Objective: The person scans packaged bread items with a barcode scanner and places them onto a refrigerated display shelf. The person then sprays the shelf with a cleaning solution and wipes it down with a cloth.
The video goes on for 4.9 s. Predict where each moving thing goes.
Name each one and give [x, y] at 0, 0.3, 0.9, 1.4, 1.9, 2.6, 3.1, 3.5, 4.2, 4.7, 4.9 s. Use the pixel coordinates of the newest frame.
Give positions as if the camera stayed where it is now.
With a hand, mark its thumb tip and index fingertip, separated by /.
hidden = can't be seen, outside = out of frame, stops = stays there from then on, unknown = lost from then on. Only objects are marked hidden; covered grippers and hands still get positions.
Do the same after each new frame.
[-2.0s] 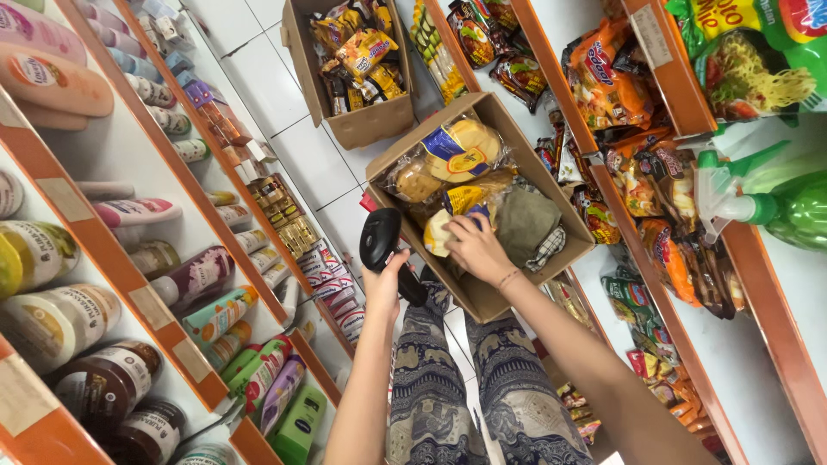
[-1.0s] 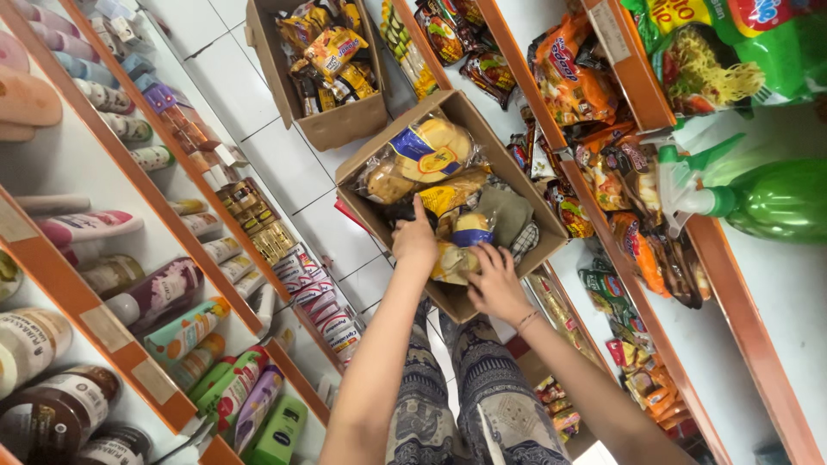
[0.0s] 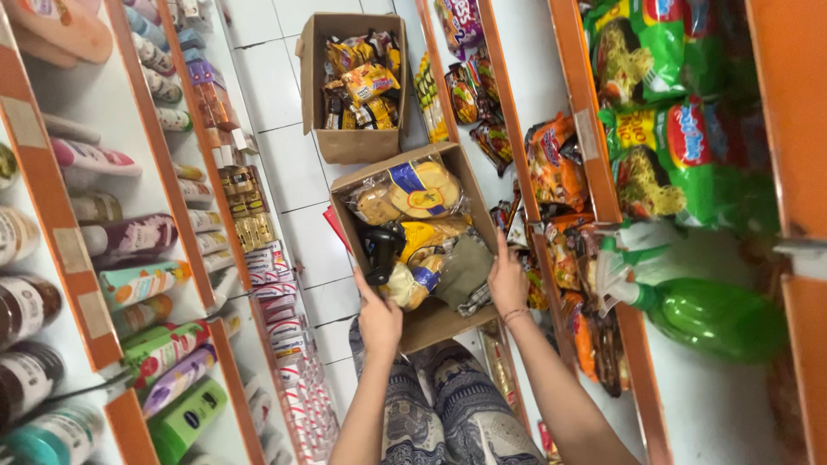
black barcode scanner: [380, 252] [374, 251] [366, 229] [328, 188] [275, 142] [251, 126] [233, 77] [208, 8] outside outside outside
small bread pack with blue and yellow label: [415, 278] [408, 284] [396, 268] [353, 234] [299, 190] [278, 171] [256, 120] [230, 53] outside outside outside
cardboard box of packaged bread: [420, 245] [418, 250] [411, 233] [380, 198] [330, 157] [310, 145] [294, 97] [273, 32] outside outside outside
cardboard box of yellow and brown snack packets: [357, 87] [357, 87] [357, 87] [342, 62] [297, 26] [264, 13] outside outside outside outside outside
red plastic stool: [333, 223] [330, 226] [327, 204] [303, 173] hidden hidden hidden hidden [265, 72] [271, 40] [274, 26]
olive green cloth: [463, 269] [460, 275] [449, 268] [407, 235] [348, 192] [321, 171] [301, 119] [274, 47] outside outside outside
left hand: [388, 299]/[349, 269] [377, 298]/[347, 271] [359, 279]/[333, 247] [317, 234]/[294, 199] [266, 192]/[241, 152] [250, 185]/[225, 145] [233, 140]/[208, 89] [208, 69]/[184, 18] outside outside outside
right hand: [497, 259]/[502, 227] [496, 259]/[500, 228] [491, 253]/[498, 222] [455, 226]/[463, 195] [405, 185]/[415, 154] [387, 170]/[393, 138] [369, 125]/[376, 92] [349, 65]/[356, 31] outside outside outside

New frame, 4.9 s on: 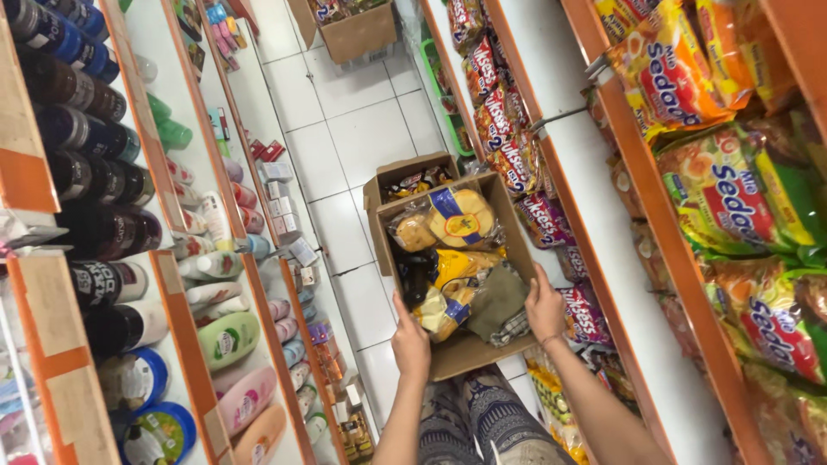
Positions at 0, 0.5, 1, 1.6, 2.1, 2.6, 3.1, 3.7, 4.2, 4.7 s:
black barcode scanner: [416, 271] [396, 207] [395, 155] [393, 149] [385, 148] [385, 148] hidden hidden hidden hidden
small bread pack with blue and yellow label: [445, 309] [424, 242] [418, 189] [416, 185] [401, 187] [401, 187] hidden hidden hidden hidden
cardboard box of packaged bread: [460, 273] [445, 215] [432, 181] [433, 188] [434, 174] [411, 186] stops
cardboard box of yellow and brown snack packets: [415, 180] [382, 90] outside outside outside stops
red plastic stool: [470, 337] [470, 307] [446, 277] hidden hidden hidden [469, 316] stops
olive green cloth: [498, 300] [475, 234] [472, 176] [467, 174] [458, 181] stops
left hand: [413, 321]/[391, 290] [393, 255]/[372, 221] [388, 209]/[367, 174] [382, 211]/[366, 177] [380, 192]/[380, 147] [492, 254]/[520, 237] outside outside outside outside
right hand: [533, 281]/[536, 261] [519, 217]/[521, 198] [507, 172]/[508, 153] [506, 180]/[509, 157] [514, 206]/[519, 188] [551, 343]/[564, 334] outside outside outside outside

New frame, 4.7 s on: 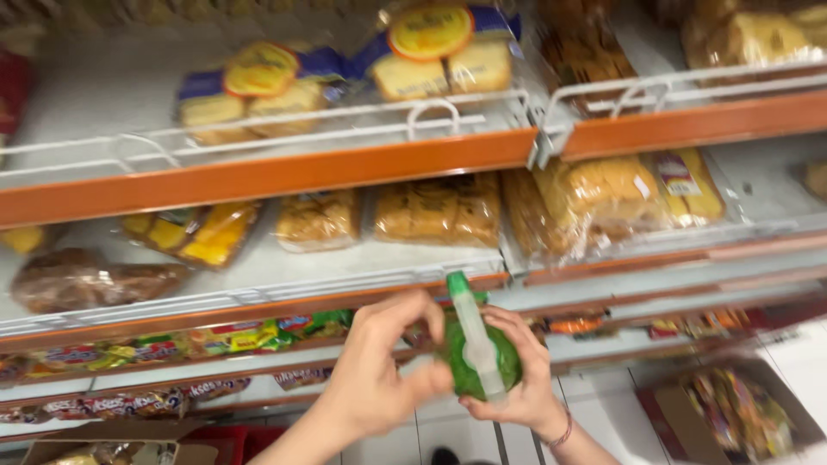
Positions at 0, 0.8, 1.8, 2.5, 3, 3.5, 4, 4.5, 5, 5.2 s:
green spray bottle: [479, 351] [278, 156] outside outside outside outside outside [151, 283] [399, 265] [468, 303]
left hand: [466, 369]/[441, 333] outside outside outside outside outside outside [203, 230]/[187, 212] [443, 204]/[419, 182] [518, 249]/[497, 220]
right hand: [459, 400]/[484, 321] [281, 243]/[349, 132] outside outside outside outside [13, 382]/[19, 326] [224, 347]/[238, 292] [404, 322]/[418, 273] [460, 349]/[484, 290]

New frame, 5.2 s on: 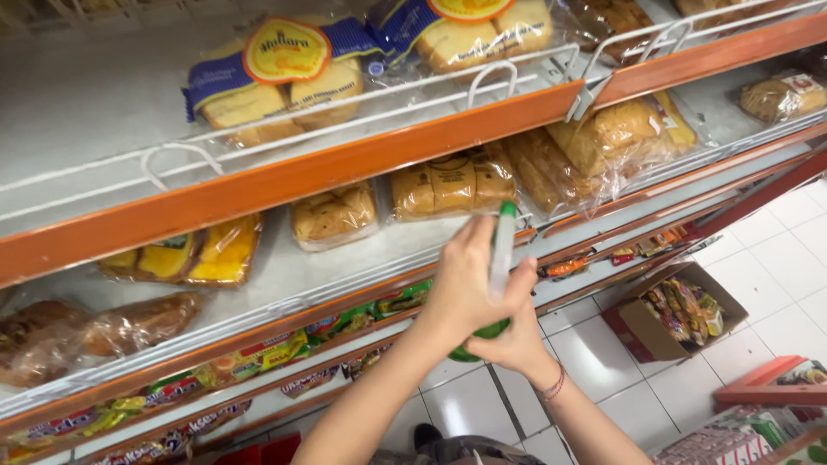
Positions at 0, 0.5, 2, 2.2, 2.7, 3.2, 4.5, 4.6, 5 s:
green spray bottle: [488, 310] [438, 356] outside outside outside outside outside outside outside
left hand: [526, 261]/[502, 235] [471, 313]/[454, 293] [1, 413]/outside outside outside [103, 464]/[88, 464] outside outside outside/[39, 455]
right hand: [465, 339]/[479, 285] [436, 377]/[440, 336] outside/[55, 440] outside/[22, 443] outside [208, 429]/[180, 400] [124, 420]/[128, 411] [114, 418]/[115, 410] [52, 458]/[44, 430]

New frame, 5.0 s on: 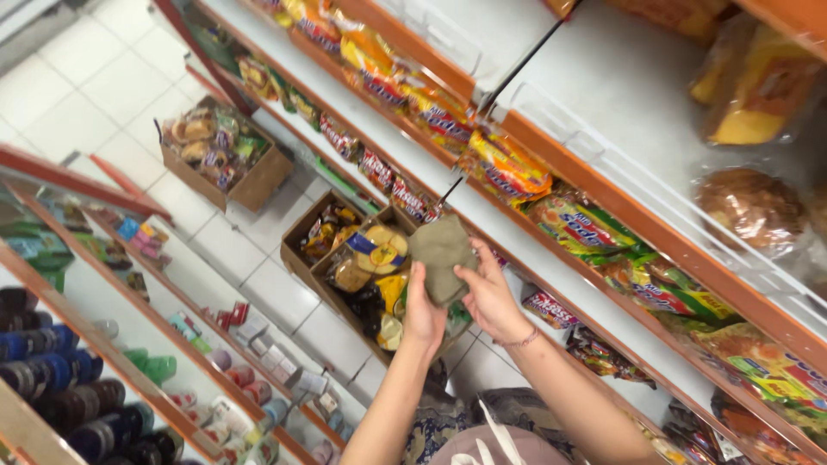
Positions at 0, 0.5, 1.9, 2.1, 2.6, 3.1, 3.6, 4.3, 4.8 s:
olive green cloth: [442, 257] [554, 168] hidden hidden hidden hidden hidden hidden hidden
left hand: [417, 265]/[431, 249] [470, 189]/[457, 150] outside outside outside unknown
right hand: [458, 269]/[459, 241] [618, 267]/[641, 230] outside outside outside unknown

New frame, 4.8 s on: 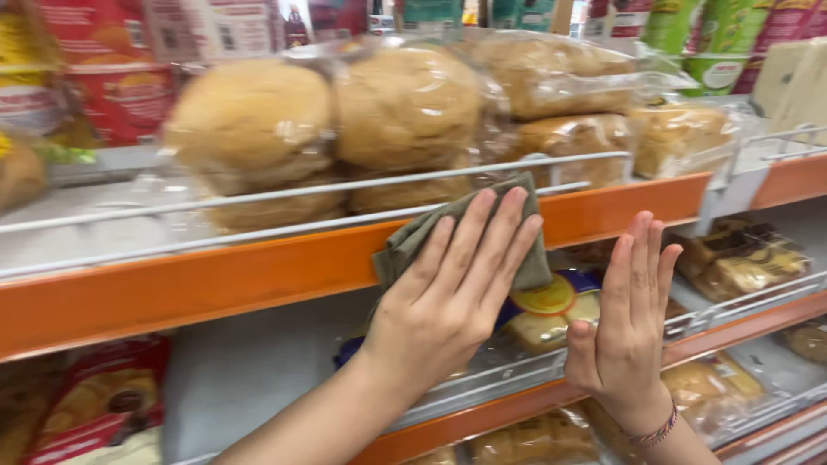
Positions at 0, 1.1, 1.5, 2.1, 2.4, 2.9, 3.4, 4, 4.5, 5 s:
olive green cloth: [468, 243] [537, 237] [378, 249] outside outside outside outside outside outside outside
left hand: [492, 278]/[524, 209] [545, 268]/[588, 206] [395, 270]/[430, 218] [7, 332]/[13, 265] outside outside outside outside outside outside
right hand: [581, 309]/[628, 234] [554, 311]/[594, 229] [454, 326]/[470, 234] [134, 381]/[85, 308] outside outside outside outside outside outside/[26, 462]

